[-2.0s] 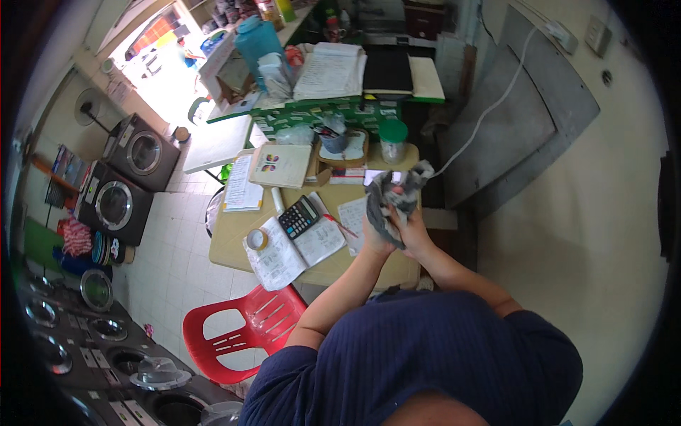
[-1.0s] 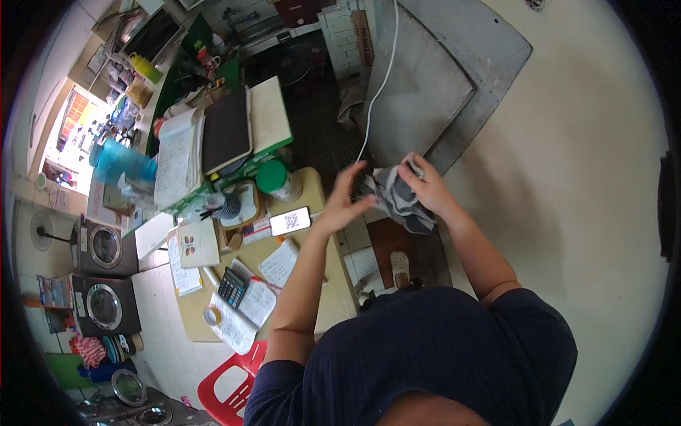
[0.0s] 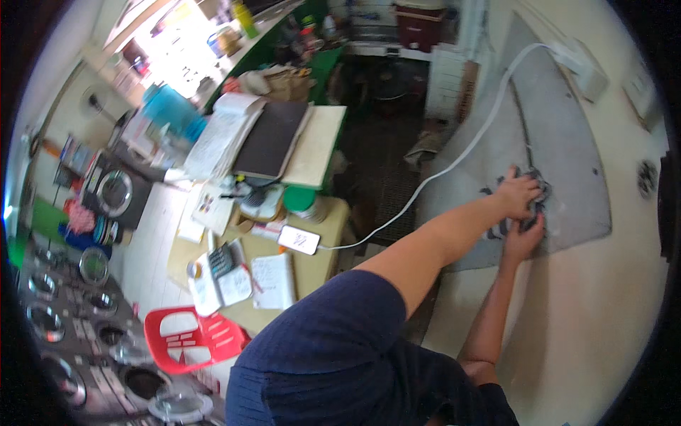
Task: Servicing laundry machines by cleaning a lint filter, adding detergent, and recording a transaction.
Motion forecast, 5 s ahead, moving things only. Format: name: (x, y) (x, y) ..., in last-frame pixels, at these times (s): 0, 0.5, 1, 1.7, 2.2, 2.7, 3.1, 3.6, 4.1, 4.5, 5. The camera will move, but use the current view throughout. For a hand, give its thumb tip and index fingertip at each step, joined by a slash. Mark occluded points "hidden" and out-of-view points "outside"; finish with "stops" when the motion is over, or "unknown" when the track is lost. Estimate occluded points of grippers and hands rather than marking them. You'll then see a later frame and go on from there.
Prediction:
left hand: (526, 210)/(533, 192) (475, 251)/(478, 242) (160, 175)/(161, 170) (176, 186)/(175, 182) (271, 233)/(272, 221) (280, 224)/(282, 216) (286, 221)/(286, 211) (278, 219)/(282, 210) (260, 262)/(261, 246) (174, 321)/(169, 318) (219, 335)/(220, 331)
right hand: (515, 213)/(540, 210) (490, 240)/(510, 240) (332, 285)/(333, 281) (258, 261)/(260, 258) (287, 252)/(284, 250) (296, 235)/(293, 236) (298, 235)/(296, 236) (279, 219)/(280, 219) (284, 303)/(284, 302) (266, 336)/(269, 334) (266, 291)/(270, 291)

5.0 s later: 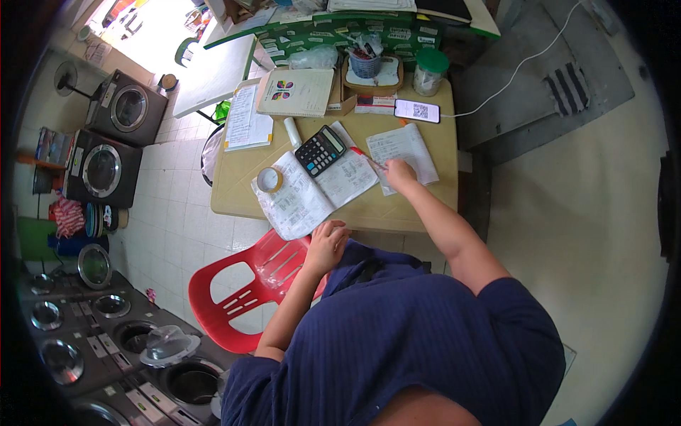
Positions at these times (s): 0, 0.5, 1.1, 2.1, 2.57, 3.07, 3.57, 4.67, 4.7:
red pen: (368, 159) (413, 165) (408, 183) (407, 184) (406, 181) (408, 182) (422, 165) (337, 159) (334, 158)
left hand: (344, 239)/(345, 233) (264, 211)/(267, 208) (284, 232)/(286, 231) (303, 245)/(306, 244) (303, 250)/(306, 250) (283, 257)/(285, 256) (193, 274)/(184, 273) (256, 308)/(258, 309) (258, 300)/(260, 302)
right hand: (387, 171)/(389, 172) (399, 158)/(402, 163) (392, 176)/(399, 184) (391, 174)/(397, 181) (390, 173)/(396, 180) (392, 174)/(397, 180) (416, 154)/(408, 159) (347, 153)/(349, 146) (345, 154)/(348, 146)

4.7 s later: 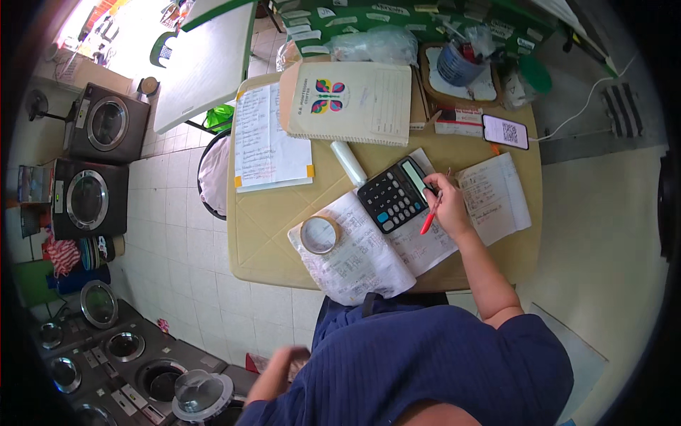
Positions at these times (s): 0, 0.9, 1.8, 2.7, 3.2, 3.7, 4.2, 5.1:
red pen: (432, 212) (432, 197) (504, 156) (577, 271) (624, 204) (580, 16) outside (437, 230)
black calculator: (397, 194) (401, 195) (405, 198) (405, 198) (405, 198) (405, 198) (405, 198) (404, 209)
roll of yellowish tape: (319, 234) (282, 196) (280, 208) stops
spiral notebook with butterfly cover: (349, 102) (349, 102) (418, 118) (591, 201) (636, 141) outside outside hidden
stack of handwritten papers: (553, 2) (553, 2) (553, 2) outside outside hidden outside outside
left hand: (309, 358)/(310, 355) (293, 196)/(291, 170) (384, 155)/(416, 134) outside outside unknown
right hand: (430, 191)/(433, 180) (431, 182)/(436, 167) (494, 140)/(462, 134) (591, 237)/(596, 218) (636, 175)/(639, 151) (571, 3)/outside outside/(574, 6) (427, 211)/(441, 204)

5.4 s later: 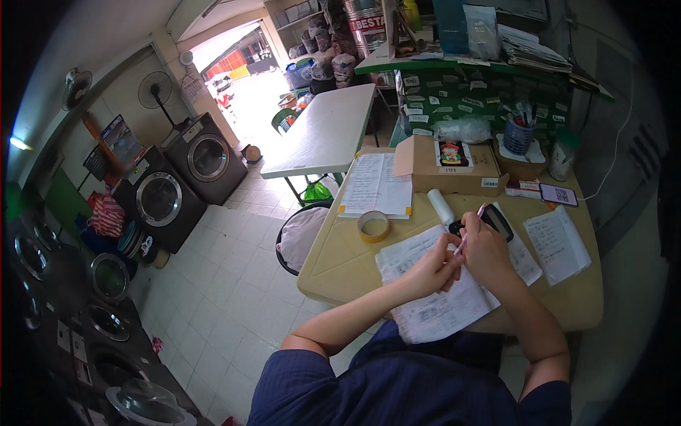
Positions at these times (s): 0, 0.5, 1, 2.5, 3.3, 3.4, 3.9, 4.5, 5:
red pen: (468, 232) (382, 196) (412, 204) (402, 201) (409, 203) (416, 196) (493, 286) (513, 293) (491, 293)
black calculator: (484, 227) (484, 227) (480, 232) (422, 217) (562, 246) stops
small white roll: (441, 207) (441, 207) (441, 207) (370, 184) stops
open ledger notebook: (458, 282) (458, 282) (458, 282) (458, 282) (458, 282) (458, 282) (456, 271) (448, 272) (444, 269)
left hand: (460, 257)/(459, 248) (373, 204)/(376, 196) (408, 215)/(409, 206) (392, 209)/(394, 206) (396, 210)/(396, 198) (402, 208)/(402, 194) (477, 275)/(482, 248) (452, 277)/(457, 269) (422, 237)/(428, 231)
right hand: (464, 230)/(469, 215) (510, 270)/(512, 264) (502, 232)/(515, 216) (442, 213)/(444, 216) (578, 219)/(583, 204) (559, 216)/(565, 194) (487, 274)/(489, 259) (512, 284)/(539, 264) (499, 282)/(503, 259)

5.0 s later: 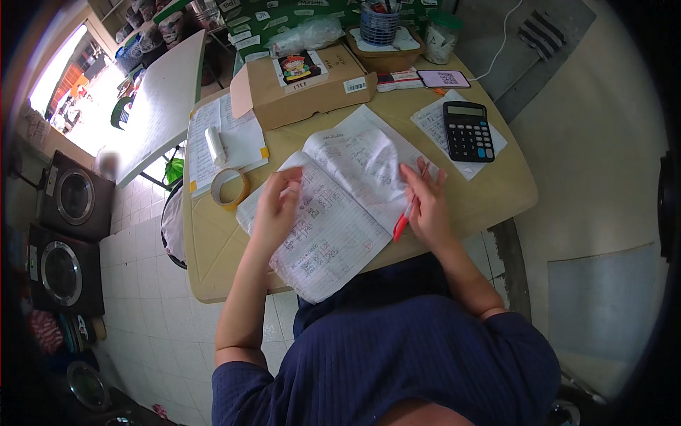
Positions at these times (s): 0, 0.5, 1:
red pen: (408, 211) (403, 228) (378, 197)
left hand: (295, 182)/(300, 168) (264, 205)/(238, 181) (276, 220)/(267, 209)
right hand: (412, 195)/(407, 168) (373, 222)/(373, 211) (369, 194)/(372, 180)

